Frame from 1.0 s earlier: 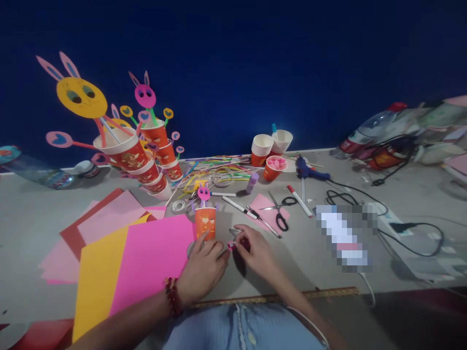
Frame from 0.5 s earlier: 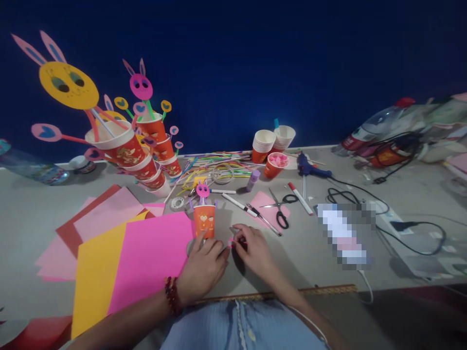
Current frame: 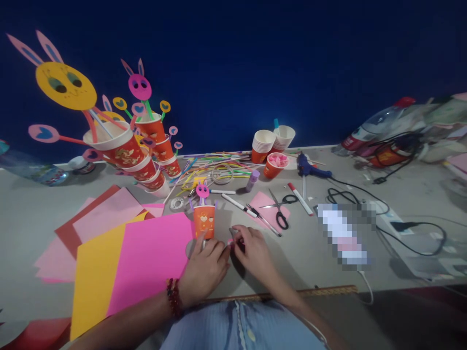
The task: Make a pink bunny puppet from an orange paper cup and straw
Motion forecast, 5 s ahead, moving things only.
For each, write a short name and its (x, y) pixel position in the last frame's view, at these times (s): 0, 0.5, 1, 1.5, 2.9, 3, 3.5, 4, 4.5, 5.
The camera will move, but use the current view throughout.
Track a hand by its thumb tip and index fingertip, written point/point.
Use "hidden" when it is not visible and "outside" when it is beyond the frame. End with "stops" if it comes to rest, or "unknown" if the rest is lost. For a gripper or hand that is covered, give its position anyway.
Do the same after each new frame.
small pink paper cutout: (230, 244) (231, 241) hidden hidden (235, 221) stops
left hand: (229, 263)/(232, 244) (229, 265)/(232, 246) (230, 268)/(232, 250) (228, 256)/(230, 247) (230, 217)/(230, 228) (231, 218)/(231, 228) (231, 222)/(230, 231) (229, 223)/(229, 230) (228, 224)/(230, 231) (228, 228)/(231, 232)
right hand: (236, 243)/(231, 232) (237, 248)/(231, 243) (238, 248)/(232, 245) (237, 249)/(234, 245) (234, 224)/(235, 216) (235, 222)/(236, 214) (236, 222)/(237, 215) (238, 222)/(235, 211) (235, 224)/(235, 225) (236, 226)/(232, 225)

